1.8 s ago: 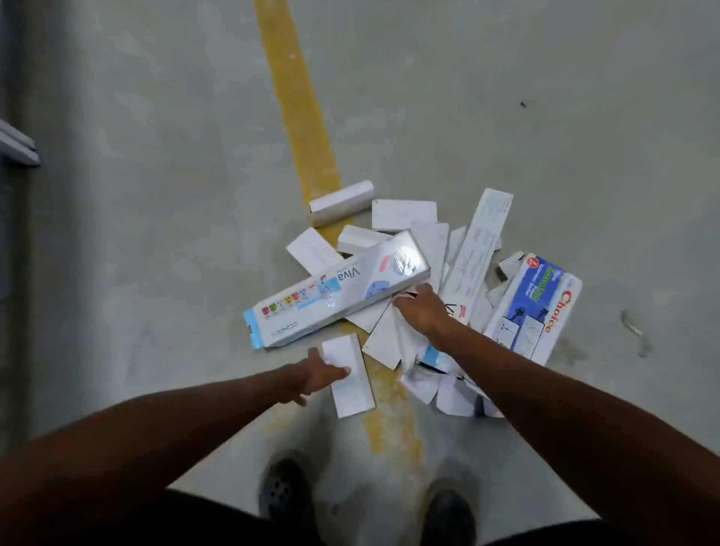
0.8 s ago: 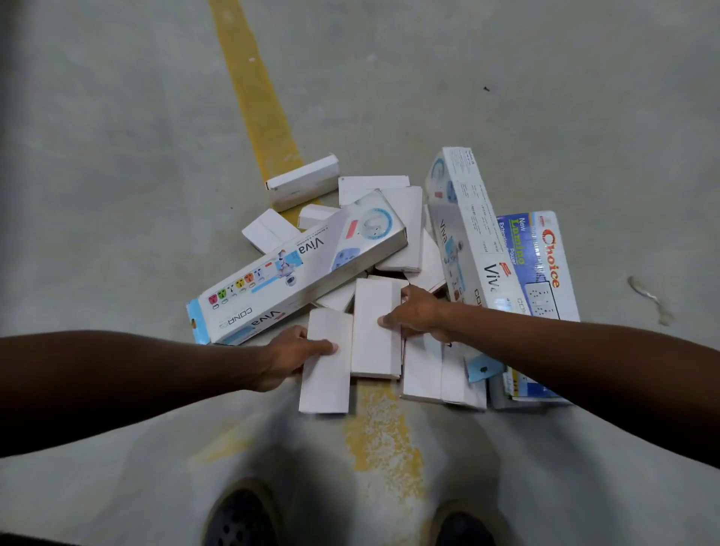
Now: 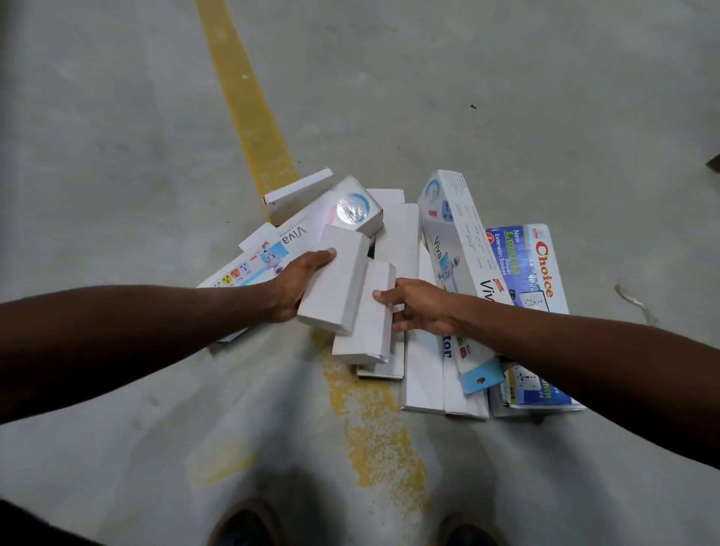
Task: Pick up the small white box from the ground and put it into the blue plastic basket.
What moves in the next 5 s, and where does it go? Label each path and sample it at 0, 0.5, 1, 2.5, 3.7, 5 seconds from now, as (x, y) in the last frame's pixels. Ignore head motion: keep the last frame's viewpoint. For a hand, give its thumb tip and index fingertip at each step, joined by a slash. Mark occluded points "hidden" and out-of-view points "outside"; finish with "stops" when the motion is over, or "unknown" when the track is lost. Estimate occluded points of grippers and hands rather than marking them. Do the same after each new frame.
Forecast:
small white box: (334, 279) (350, 280) (352, 309) (339, 247) hidden hidden
small white box: (369, 315) (343, 329) (356, 272) (322, 256) hidden hidden
small white box: (398, 239) (398, 239) (399, 247) (380, 279) hidden hidden
small white box: hidden hidden (424, 284) (395, 203) hidden hidden
left hand: (336, 251)/(332, 257) (352, 256)/(354, 264) (375, 301)/(355, 261) (345, 208)/(334, 227) unknown
right hand: (374, 297)/(374, 293) (386, 279)/(375, 281) (375, 237)/(431, 215) (393, 202)/(364, 210) unknown

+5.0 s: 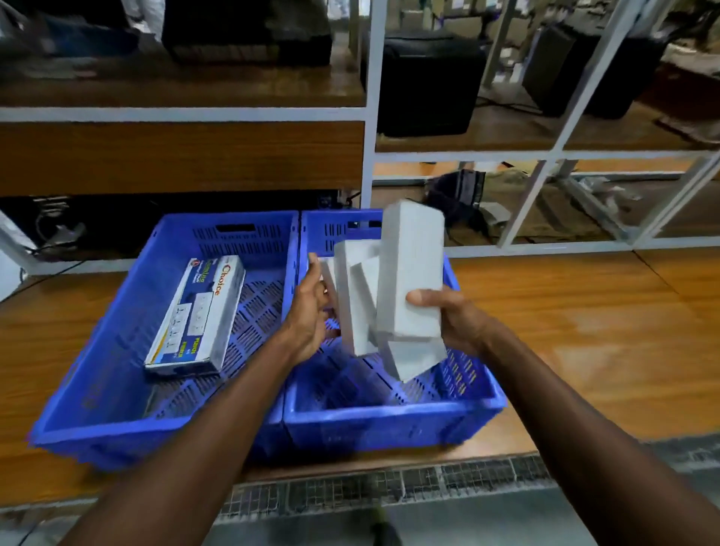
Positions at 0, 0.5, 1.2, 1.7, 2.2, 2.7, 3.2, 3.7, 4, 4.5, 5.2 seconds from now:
small white box: (354, 295) (359, 352) (354, 353) (354, 353) (354, 353) (354, 353) (354, 353) (354, 353) (354, 353) (356, 354) (373, 316)
small white box: (328, 281) (389, 273) (378, 273) (375, 275) (357, 266) (365, 271) (364, 258) (363, 257) (363, 262) (360, 243) (360, 243)
small white box: (399, 343) (418, 380) (395, 381) stops
small white box: (411, 271) (380, 344) (394, 402) stops
left hand: (315, 254)/(353, 275) (344, 298)/(349, 313) (371, 314)/(357, 291) (364, 295)/(345, 284) (358, 302)/(352, 302) (351, 312)/(349, 308) (362, 324)/(365, 327) (363, 325)/(366, 329) (361, 336)/(362, 334) (378, 392)/(347, 338) (374, 351)/(364, 296)
right hand: (407, 308)/(385, 288) (401, 383)/(383, 327) (389, 330)/(396, 292) (379, 303)/(390, 293) (369, 308)/(378, 291) (361, 291)/(382, 290) (365, 295)/(377, 288) (364, 307)/(378, 290) (366, 307)/(382, 289) (370, 337)/(380, 346) (361, 318)/(362, 328)

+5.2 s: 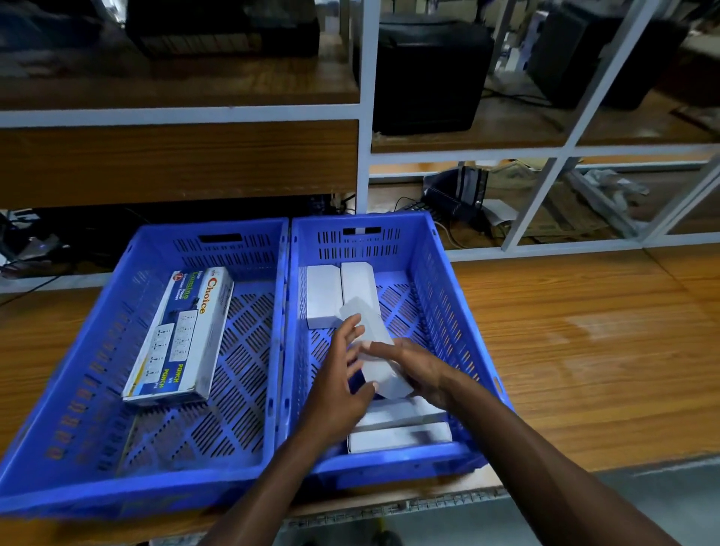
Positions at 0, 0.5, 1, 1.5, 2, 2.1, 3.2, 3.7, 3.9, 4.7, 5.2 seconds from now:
small white box: (375, 347) (362, 318) (375, 337) (372, 321) (389, 307) (391, 306) (393, 289) stops
left hand: (376, 382)/(363, 321) (363, 350)/(347, 321) (338, 352)/(349, 307) (363, 330)/(356, 325) (360, 334)/(361, 337) (357, 339)/(359, 340) (352, 344)/(361, 353) (355, 345)/(363, 354) (355, 345)/(364, 354) (364, 430)/(354, 403) (367, 448)/(358, 399)
right hand: (361, 344)/(361, 352) (368, 367)/(379, 309) (387, 342)/(383, 322) (380, 339)/(394, 324) (389, 317)/(402, 319) (389, 313)/(404, 318) (400, 320)/(401, 319) (401, 325)/(390, 320) (403, 325)/(395, 319) (406, 385)/(417, 385) (409, 408)/(422, 384)

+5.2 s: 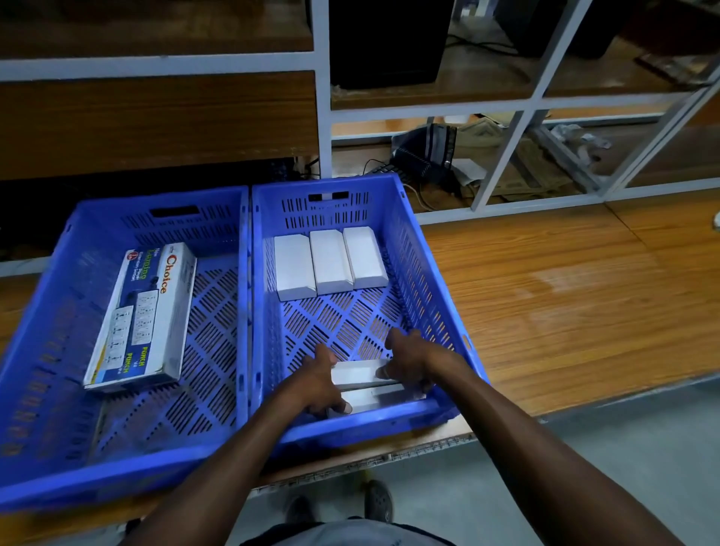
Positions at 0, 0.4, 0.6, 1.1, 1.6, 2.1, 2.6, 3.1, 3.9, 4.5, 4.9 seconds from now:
small white box: (363, 375) (363, 379) (357, 372) (332, 335) (324, 306) (298, 297) (262, 316) (250, 323) (268, 332) stops
small white box: (378, 397) (378, 397) (378, 397) (378, 397) (378, 397) (378, 397) (378, 397) (378, 397) (356, 377) (356, 379) (344, 349)
left hand: (344, 411)/(333, 365) (343, 401)/(324, 346) (326, 384)/(320, 324) (320, 284)/(297, 255) (333, 319)/(306, 298) (311, 318)/(286, 302) (319, 332)/(292, 321) (321, 336)/(297, 340) (331, 339)/(307, 341) (327, 326)/(307, 336) (302, 312)/(309, 314)
right hand: (383, 370)/(395, 345) (373, 356)/(388, 340) (375, 331)/(389, 327) (360, 329)/(368, 327) (356, 305)/(358, 308) (325, 294)/(345, 303) (301, 322)/(321, 314) (304, 332)/(322, 326) (349, 371)/(351, 345) (372, 385)/(359, 359) (362, 339)/(364, 322)

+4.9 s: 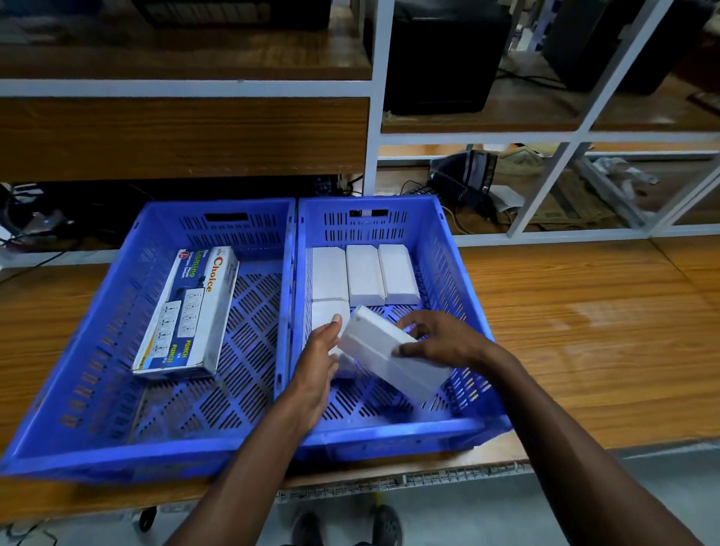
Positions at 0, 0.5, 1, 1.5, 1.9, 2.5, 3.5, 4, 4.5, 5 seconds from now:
small white box: (393, 356) (391, 329) (369, 305) (378, 321) (394, 327) (374, 339) stops
left hand: (340, 321)/(346, 323) (359, 343)/(353, 286) (364, 318)/(354, 306) (369, 306)/(369, 331) (357, 329)/(359, 346) (380, 376)/(375, 389) (383, 387)/(378, 398) (378, 381)/(365, 397) stops
right hand: (395, 353)/(397, 336) (404, 310)/(385, 320) (406, 334)/(402, 331) (380, 337)/(399, 319) (390, 332)/(413, 334) (379, 345)/(392, 348) (402, 350)/(399, 354) (413, 324)/(419, 311) (412, 305)/(415, 296) (407, 304)/(416, 293)

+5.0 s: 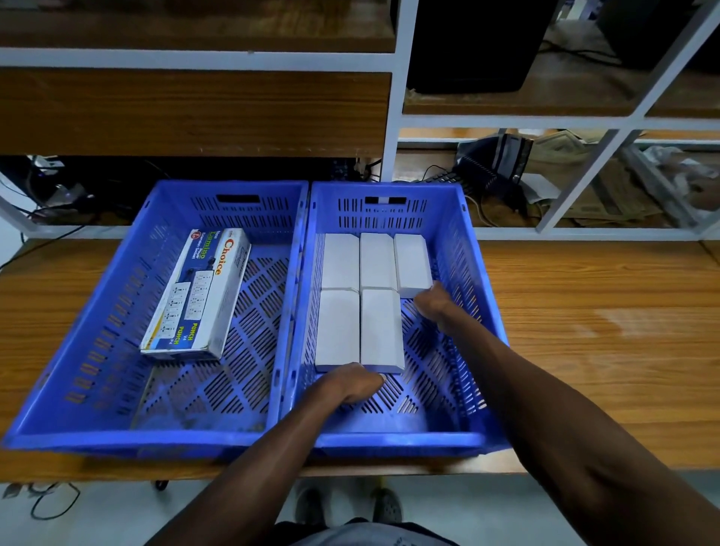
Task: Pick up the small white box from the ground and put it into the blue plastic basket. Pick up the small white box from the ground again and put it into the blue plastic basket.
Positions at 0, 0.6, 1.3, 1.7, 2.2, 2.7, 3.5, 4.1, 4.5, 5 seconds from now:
left hand: (379, 379)/(368, 391) (383, 378)/(373, 386) (377, 364)/(358, 356) (367, 328)/(375, 320) (471, 485)/(488, 499) outside outside outside outside outside
right hand: (420, 300)/(430, 288) (394, 343)/(402, 349) (394, 341)/(404, 326) (409, 327)/(410, 308) (552, 541)/(541, 523) outside outside outside outside outside

